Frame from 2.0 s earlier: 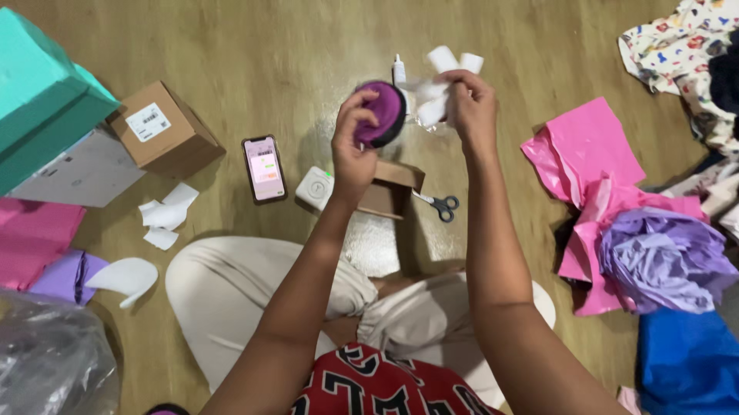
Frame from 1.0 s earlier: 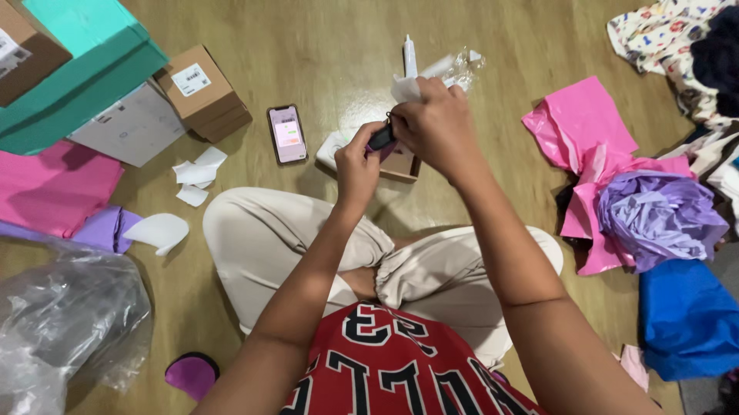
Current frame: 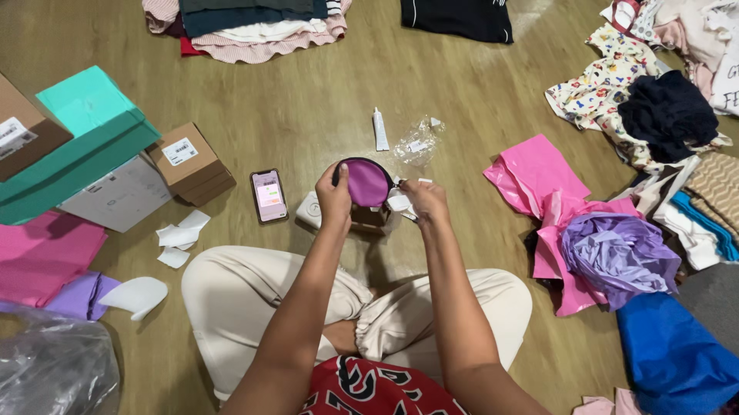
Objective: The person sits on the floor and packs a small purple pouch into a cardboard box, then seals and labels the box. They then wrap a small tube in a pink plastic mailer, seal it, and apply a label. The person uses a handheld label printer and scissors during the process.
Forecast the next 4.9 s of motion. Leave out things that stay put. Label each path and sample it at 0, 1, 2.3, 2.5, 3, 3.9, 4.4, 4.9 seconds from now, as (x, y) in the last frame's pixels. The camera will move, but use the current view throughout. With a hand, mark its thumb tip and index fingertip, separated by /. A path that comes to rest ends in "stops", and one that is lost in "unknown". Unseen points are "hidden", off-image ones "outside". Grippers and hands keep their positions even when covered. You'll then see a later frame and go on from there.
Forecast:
round purple zip pouch: (364, 182) (380, 196) (390, 185) (387, 188) (380, 192) (371, 179) (376, 184) (367, 188)
white lace ribbon bow: (404, 202) (460, 129) (396, 155) (392, 163) (397, 200) (401, 169) (396, 185) (366, 186)
left hand: (347, 166)/(349, 162) (372, 175)/(368, 172) (378, 164)/(379, 158) (378, 167)/(380, 157) (385, 173)/(380, 167) (359, 165)/(364, 161) (364, 169)/(366, 167) (354, 184)/(358, 179)
right hand: (406, 182)/(404, 186) (464, 139)/(462, 121) (414, 151)/(411, 141) (413, 163)/(408, 162) (410, 194)/(404, 193) (408, 174)/(403, 164) (397, 192)/(399, 190) (404, 206)/(395, 198)

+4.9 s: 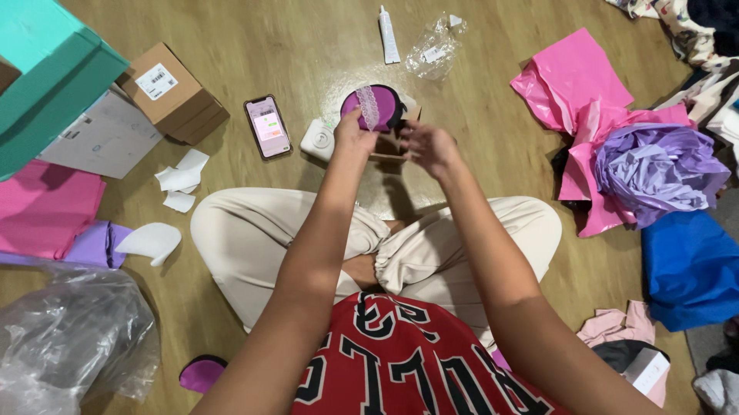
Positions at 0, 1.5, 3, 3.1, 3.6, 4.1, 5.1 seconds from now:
round purple zip pouch: (373, 108) (392, 137) (381, 129) (383, 131) (386, 125) (387, 124) (376, 120)
white lace ribbon bow: (372, 107) (411, 90) (385, 109) (385, 104) (392, 122) (383, 94) (374, 106)
left hand: (358, 104)/(362, 98) (383, 126)/(382, 115) (387, 114)/(368, 104) (389, 118)/(370, 107) (374, 109)/(360, 110) (393, 110)/(368, 101) (358, 101)/(355, 98)
right hand: (417, 131)/(406, 121) (404, 110)/(409, 107) (411, 140)/(407, 131) (401, 135)/(392, 122) (410, 160)/(418, 106) (402, 137)/(397, 127) (389, 120)/(385, 112)

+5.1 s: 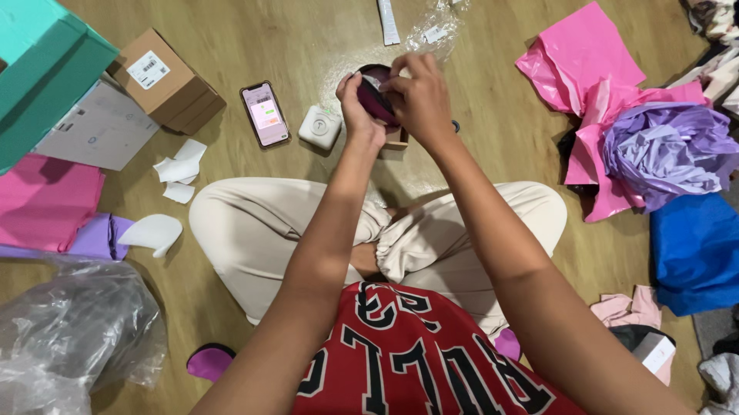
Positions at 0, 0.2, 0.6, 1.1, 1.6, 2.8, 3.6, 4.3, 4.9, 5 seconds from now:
round purple zip pouch: (376, 97) (388, 88) (369, 89) (364, 86) (375, 91) (370, 138) (377, 110) stops
small brown cardboard box: (395, 136) (395, 136) (395, 136) (395, 136) (395, 136) (395, 136) (384, 78) (380, 67) (387, 66) (388, 59)
left hand: (357, 75)/(354, 73) (379, 79)/(381, 74) (368, 79)/(372, 74) (372, 76)/(361, 69) (389, 85)/(373, 76) (379, 135)/(377, 131) (370, 145)/(357, 125) (355, 120)/(340, 91) (360, 109)/(354, 75) (360, 107)/(352, 76)
right hand: (390, 96)/(385, 87) (405, 80)/(402, 72) (405, 91)/(398, 80) (402, 106)/(405, 82) (424, 91)/(428, 88) (398, 150)/(397, 141) (399, 117)/(398, 115) (412, 122)/(419, 92) (398, 125)/(422, 104) (403, 112)/(419, 83)

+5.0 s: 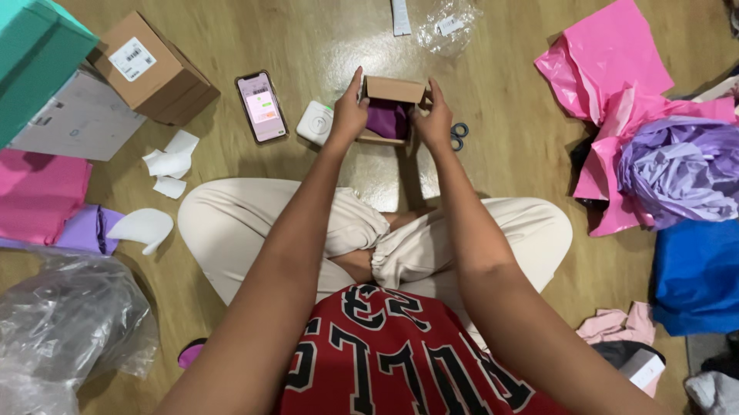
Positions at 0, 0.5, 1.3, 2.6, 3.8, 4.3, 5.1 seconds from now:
small brown cardboard box: (390, 110) (383, 117) (380, 137) (387, 129) (383, 122) (384, 116) (386, 116)
left hand: (367, 102)/(360, 68) (367, 88)/(365, 67) (366, 147)/(360, 102) (371, 148)/(373, 118) (367, 151)/(376, 128) (333, 136)/(310, 109) (293, 107)/(270, 88)
right hand: (412, 110)/(432, 79) (411, 103)/(411, 86) (398, 148)/(410, 114) (404, 155)/(401, 121) (398, 156)/(395, 125) (399, 141)/(399, 115) (397, 153)/(403, 118)

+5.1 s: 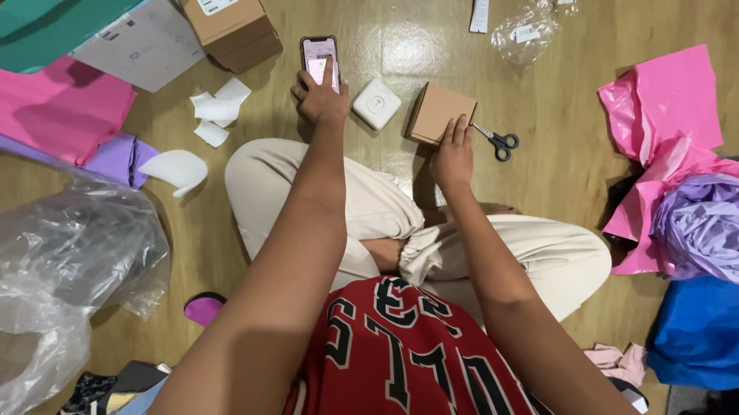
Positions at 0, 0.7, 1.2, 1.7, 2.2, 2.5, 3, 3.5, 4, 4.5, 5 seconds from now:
small brown cardboard box: (440, 114) (440, 114) (440, 114) (440, 114) (440, 114) (440, 114) (444, 116) (459, 122) (477, 151) stops
white mini label printer: (375, 104) (375, 104) (375, 104) (375, 104) (375, 104) (375, 104) (381, 98) (412, 98) (426, 121) stops
left hand: (346, 84)/(328, 59) (347, 113)/(318, 87) (346, 145)/(328, 101) (345, 141)/(328, 99) (345, 138)/(325, 96) (374, 113)/(352, 80) (386, 119)/(363, 72) (416, 118)/(395, 69) (426, 143)/(412, 95) stops
right hand: (441, 154)/(456, 120) (441, 154)/(455, 120) (440, 154)/(455, 119) (441, 154)/(456, 119) (440, 155)/(455, 119) (442, 155)/(456, 119) (440, 157)/(453, 119) (456, 122)/(462, 109) (440, 101)/(440, 101) (444, 99)/(443, 98) (448, 98)/(447, 98)

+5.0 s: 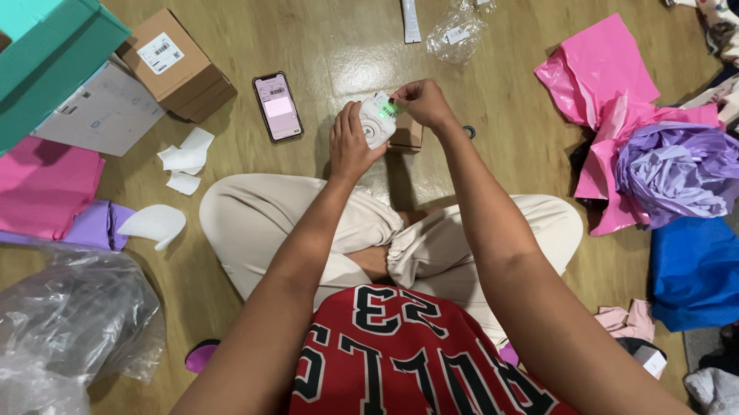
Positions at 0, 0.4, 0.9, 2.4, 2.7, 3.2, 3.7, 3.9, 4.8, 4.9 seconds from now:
white mini label printer: (374, 122) (376, 123) (375, 125) (369, 121) (365, 120) (340, 110) (328, 122) stops
printed white shipping label: (387, 103) (389, 102) (390, 104) (383, 94) (383, 95) (384, 97) (413, 114) (417, 115) (399, 119) (398, 118)
left hand: (385, 141)/(358, 102) (387, 141)/(358, 103) (387, 143)/(357, 104) (377, 137)/(359, 99) (379, 139)/(357, 95) (355, 127)/(321, 93) (391, 123)/(396, 124) (395, 131)/(398, 126) stops
right hand: (396, 101)/(395, 101) (397, 99)/(396, 100) (400, 100)/(399, 98) (384, 91)/(386, 91) (377, 100)/(378, 103) (397, 91)/(397, 87) (414, 99)/(406, 90) (414, 103)/(409, 94) (411, 125)/(410, 117) (413, 126)/(411, 117)

